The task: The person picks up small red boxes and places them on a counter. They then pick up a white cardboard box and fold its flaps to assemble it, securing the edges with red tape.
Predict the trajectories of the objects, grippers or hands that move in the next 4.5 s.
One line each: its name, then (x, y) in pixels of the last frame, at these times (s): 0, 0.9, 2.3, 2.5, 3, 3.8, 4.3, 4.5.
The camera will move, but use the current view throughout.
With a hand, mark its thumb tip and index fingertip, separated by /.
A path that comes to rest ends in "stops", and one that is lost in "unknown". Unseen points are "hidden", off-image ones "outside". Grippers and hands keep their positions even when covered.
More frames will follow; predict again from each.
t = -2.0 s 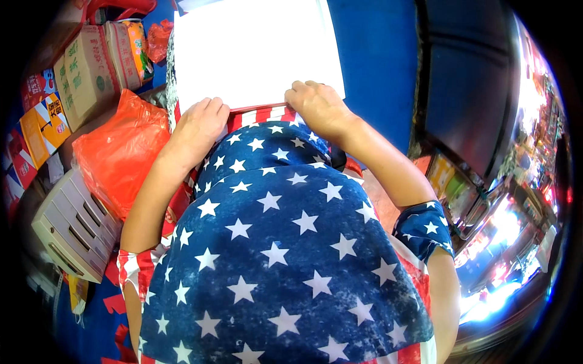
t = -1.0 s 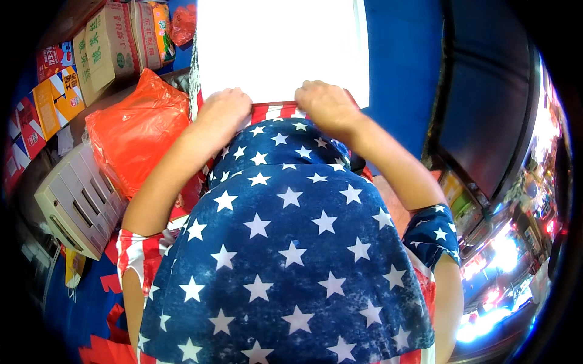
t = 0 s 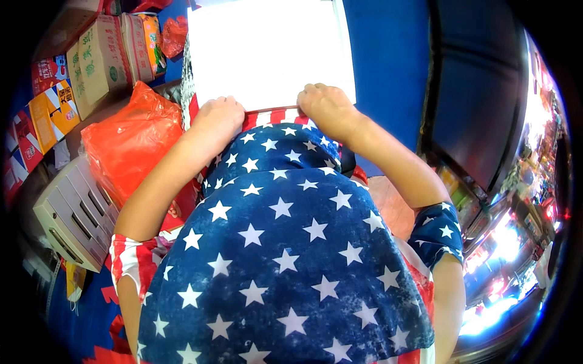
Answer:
white cardboard box with red flaps: (271, 52) (265, 50) (236, 61) (237, 60) (238, 60) (240, 58) (241, 62) (240, 57)
left hand: (232, 120)/(231, 117) (196, 75)/(210, 65) (258, 115)/(252, 99) (259, 121)/(255, 110) (241, 126)/(237, 122) (235, 129)/(232, 123) (261, 114)/(257, 115) (236, 124)/(231, 124)
right hand: (311, 111)/(307, 107) (322, 22)/(305, 14) (291, 104)/(281, 94) (296, 109)/(284, 100) (309, 102)/(307, 99) (317, 96)/(311, 89) (292, 105)/(291, 103) (290, 102)/(292, 100)

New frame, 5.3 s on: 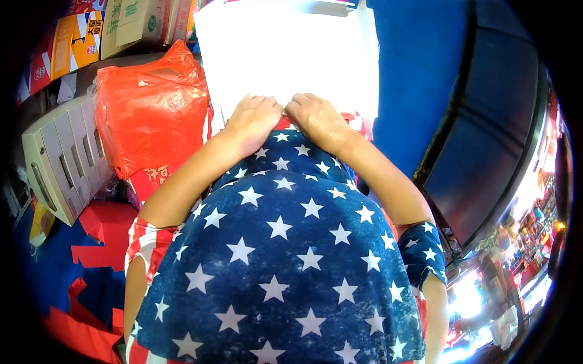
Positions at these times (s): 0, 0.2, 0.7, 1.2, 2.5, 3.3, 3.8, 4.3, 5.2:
white cardboard box with red flaps: (288, 59) (293, 58) (293, 54) (306, 34) (310, 48) (317, 46) stops
left hand: (271, 118)/(272, 118) (256, 120)/(256, 120) (285, 114)/(278, 114) (232, 57)/(245, 50) (298, 101)/(290, 91) (309, 105)/(327, 97) (293, 107)/(301, 99) (307, 114)/(314, 108) (325, 119)/(341, 115)
right hand: (300, 117)/(299, 115) (334, 116)/(331, 113) (318, 114)/(313, 110) (346, 69)/(342, 69) (348, 119)/(355, 99) (349, 120)/(358, 100) (338, 124)/(345, 116) (359, 128)/(364, 120) (359, 111)/(349, 100)

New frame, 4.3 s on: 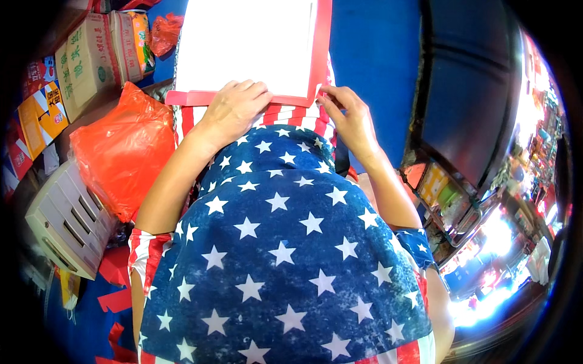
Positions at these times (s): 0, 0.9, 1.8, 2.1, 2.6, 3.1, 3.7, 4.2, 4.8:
left hand: (264, 107)/(269, 98) (283, 104)/(298, 95) (283, 105)/(294, 93) (281, 105)/(292, 94) (274, 105)/(287, 92) (274, 110)/(294, 100) (277, 111)/(295, 102) (278, 111)/(296, 95) (282, 113)/(292, 101)
right hand: (321, 103)/(325, 92) (317, 84)/(303, 78) (326, 96)/(315, 78) (314, 98)/(307, 82) (306, 100)/(295, 77) (310, 97)/(293, 81) (300, 75)/(295, 74) (302, 79)/(301, 81) (303, 77)/(302, 81)

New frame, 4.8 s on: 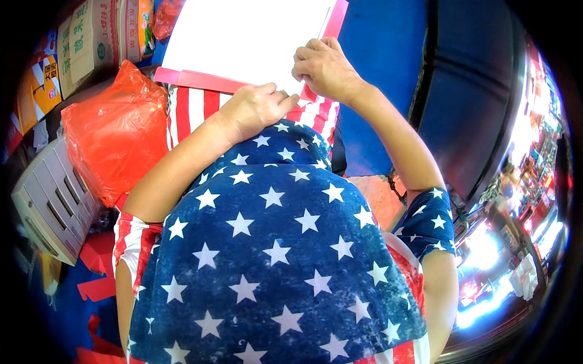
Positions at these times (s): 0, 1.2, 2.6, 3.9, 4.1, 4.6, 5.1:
white cardboard box with red flaps: (253, 34) (248, 32) (244, 31) (242, 25) (241, 22) (242, 20) (257, 21)
left hand: (281, 107)/(293, 96) (283, 101)/(304, 90) (282, 93)/(299, 82) (297, 50)/(312, 42) (304, 52)/(308, 53) (290, 74)/(281, 63) (249, 94)/(251, 84)
right hand: (306, 73)/(304, 77) (306, 59)/(302, 60) (311, 74)/(321, 72) (301, 80)/(313, 83) (301, 80)/(312, 80) (269, 98)/(278, 103) (284, 70)/(275, 59)

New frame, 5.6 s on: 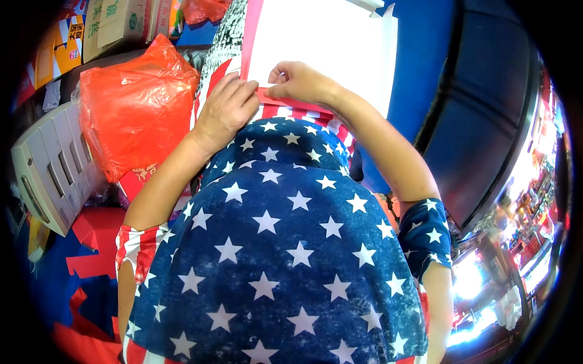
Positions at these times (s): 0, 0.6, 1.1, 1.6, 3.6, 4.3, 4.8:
left hand: (253, 107)/(254, 97) (253, 107)/(254, 97) (251, 108)/(252, 97) (251, 108)/(251, 97) (248, 106)/(250, 96) (251, 97)/(246, 90) (240, 97)/(240, 95)
right hand: (268, 94)/(272, 82) (260, 91)/(257, 75) (251, 95)/(258, 75) (257, 96)/(257, 74) (250, 99)/(246, 81) (267, 99)/(266, 96) (279, 102)/(279, 101)

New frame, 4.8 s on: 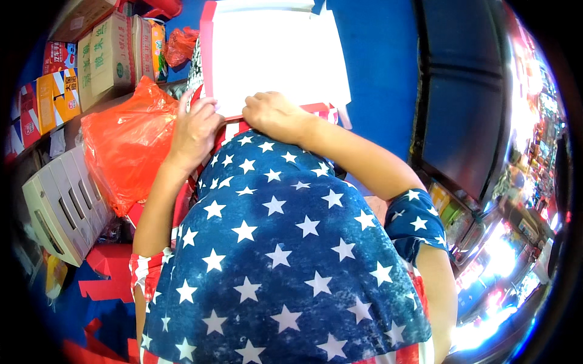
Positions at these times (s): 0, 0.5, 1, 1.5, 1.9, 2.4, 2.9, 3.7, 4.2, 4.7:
white cardboard box with red flaps: (271, 57) (270, 56) (268, 45) (266, 48) (260, 45) (250, 61) (245, 63) (250, 83) (271, 81) (277, 49)
left hand: (220, 121)/(220, 119) (229, 130)/(230, 127) (280, 120)/(272, 120) (273, 123)/(273, 119) (245, 109)/(248, 105) (293, 105)/(287, 106) (306, 98)/(301, 100) (258, 23)/(263, 18) (243, 24)/(243, 20) (227, 15)/(227, 13)
right hand: (257, 118)/(258, 118) (294, 115)/(293, 116) (295, 106)/(293, 107) (297, 119)/(294, 118) (297, 115)/(295, 115) (330, 49)/(339, 33) (313, 55)/(317, 47) (304, 43)/(306, 33) (306, 8)/(304, 8) outside

